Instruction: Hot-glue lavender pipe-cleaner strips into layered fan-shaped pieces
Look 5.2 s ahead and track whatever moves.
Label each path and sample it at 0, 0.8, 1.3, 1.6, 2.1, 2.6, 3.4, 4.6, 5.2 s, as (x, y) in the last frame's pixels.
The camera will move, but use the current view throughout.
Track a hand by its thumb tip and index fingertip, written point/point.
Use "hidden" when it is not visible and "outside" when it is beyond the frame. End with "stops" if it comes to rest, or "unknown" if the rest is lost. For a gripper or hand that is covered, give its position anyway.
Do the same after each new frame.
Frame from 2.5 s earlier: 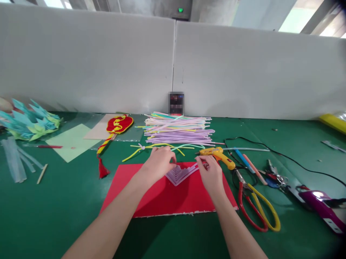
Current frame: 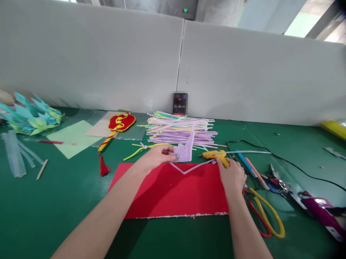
layered lavender pipe-cleaner fan piece: (185, 153) (179, 142) (176, 142) (175, 142) (178, 143) (178, 143) (178, 143) (180, 143) (182, 143)
yellow hot glue gun: (218, 155) (229, 148) (239, 149) (213, 152) (210, 152) (210, 152) (210, 151) (218, 149) (221, 148)
left hand: (177, 157)/(176, 153) (177, 152)/(175, 143) (178, 149)/(177, 146) (180, 148)/(176, 146) (181, 149)/(178, 147) (181, 149)/(179, 146) (181, 148)/(177, 147) (181, 149)/(180, 147) (180, 150)/(180, 148)
right hand: (220, 159)/(225, 158) (223, 156)/(233, 153) (224, 155)/(239, 154) (205, 160)/(214, 158) (206, 161)/(211, 160) (206, 160)/(210, 160) (208, 160)/(210, 160) (213, 159)/(216, 155) (216, 158)/(219, 156)

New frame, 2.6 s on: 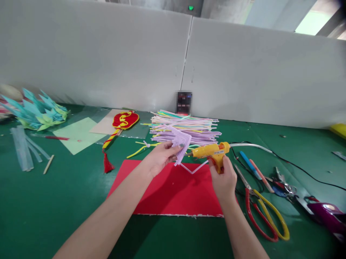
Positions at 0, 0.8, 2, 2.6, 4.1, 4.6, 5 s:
layered lavender pipe-cleaner fan piece: (182, 142) (182, 142) (184, 142) (186, 142) (187, 149) (185, 153) (186, 154)
yellow hot glue gun: (214, 152) (214, 152) (222, 149) (226, 149) (225, 151) (222, 153) (222, 153)
left hand: (185, 148)/(183, 146) (185, 148)/(181, 146) (185, 149)/(184, 146) (184, 149)/(184, 148) (183, 155)/(183, 153) (181, 160)/(181, 158) (181, 159)/(182, 158)
right hand: (210, 161)/(214, 161) (212, 160)/(214, 161) (217, 159)/(220, 156) (220, 158)/(223, 157) (212, 159)/(222, 161) (214, 162)/(219, 164) (215, 162)/(220, 163)

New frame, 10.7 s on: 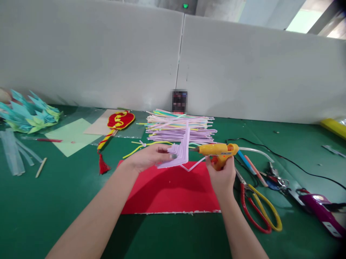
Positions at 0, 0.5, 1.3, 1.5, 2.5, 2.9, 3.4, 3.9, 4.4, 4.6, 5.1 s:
layered lavender pipe-cleaner fan piece: (181, 153) (180, 152) (180, 152) (180, 152) (181, 156) (179, 153) (178, 152) (179, 151) (161, 129) stops
yellow hot glue gun: (220, 151) (221, 152) (217, 152) (217, 152) (220, 151) (219, 152) (216, 152) (218, 149) (190, 165) (192, 167) (187, 182)
left hand: (175, 159)/(176, 157) (175, 158)/(176, 157) (175, 158)/(174, 158) (175, 158)/(174, 158) (176, 160)/(175, 161) (174, 159)/(171, 159) (173, 159)/(170, 157) (174, 155)/(173, 155) (163, 132)/(163, 131) stops
right hand: (208, 158)/(218, 158) (204, 158)/(219, 156) (205, 158)/(214, 157) (207, 158)/(215, 157) (205, 157)/(217, 157) (207, 158)/(216, 158) (208, 159)/(213, 158) (209, 157)/(217, 161) (189, 172)/(196, 168) (189, 177)/(198, 174) (194, 179)/(202, 191)

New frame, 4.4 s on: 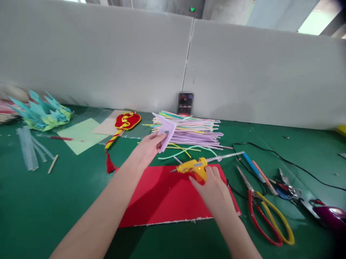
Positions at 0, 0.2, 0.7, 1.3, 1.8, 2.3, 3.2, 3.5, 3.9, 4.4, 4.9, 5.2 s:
layered lavender pipe-cleaner fan piece: (168, 130) (167, 129) (168, 130) (173, 131) (172, 130) (179, 138) (188, 155) (185, 148) (183, 145) (176, 138) (182, 144) (182, 146)
V-shaped lavender pipe cleaner with curled end: (180, 162) (180, 162) (180, 162) (195, 175) (202, 170) (193, 160) (195, 142) (193, 141) (189, 139) (197, 152) stops
yellow hot glue gun: (195, 168) (197, 170) (192, 185) stops
left hand: (169, 134)/(169, 132) (169, 133)/(169, 131) (170, 133)/(171, 131) (174, 135)/(175, 135) (174, 135)/(174, 136) (181, 145)/(181, 142) (187, 161)/(189, 160) (184, 155)/(186, 152) (183, 152)/(184, 149) (178, 144)/(177, 142) (182, 149)/(180, 150) (182, 150)/(179, 154)
right hand: (194, 174)/(201, 171) (194, 180)/(203, 177) (200, 182)/(208, 195) (199, 163)/(202, 164) (205, 153)/(206, 156) (194, 142)/(198, 142) (196, 142)/(197, 135) (191, 146)/(190, 149) (191, 146)/(188, 148) (197, 150)/(198, 156) (195, 148)/(196, 155) (195, 147)/(197, 154)

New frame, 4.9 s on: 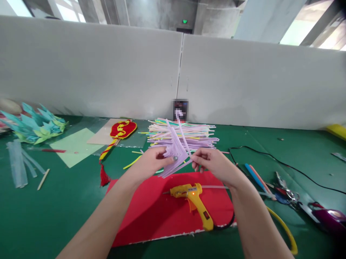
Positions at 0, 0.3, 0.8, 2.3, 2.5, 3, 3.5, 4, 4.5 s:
V-shaped lavender pipe cleaner with curled end: (191, 159) (190, 160) (191, 159) (190, 157) (190, 157) (189, 156) (187, 157) (185, 157) (183, 157)
right hand: (190, 157)/(192, 164) (190, 157)/(193, 163) (189, 156)/(193, 161) (189, 154)/(192, 158) (189, 153)/(192, 157) (189, 154)/(191, 158) (188, 154)/(190, 158) (185, 154)/(188, 159) (184, 156)/(185, 159)

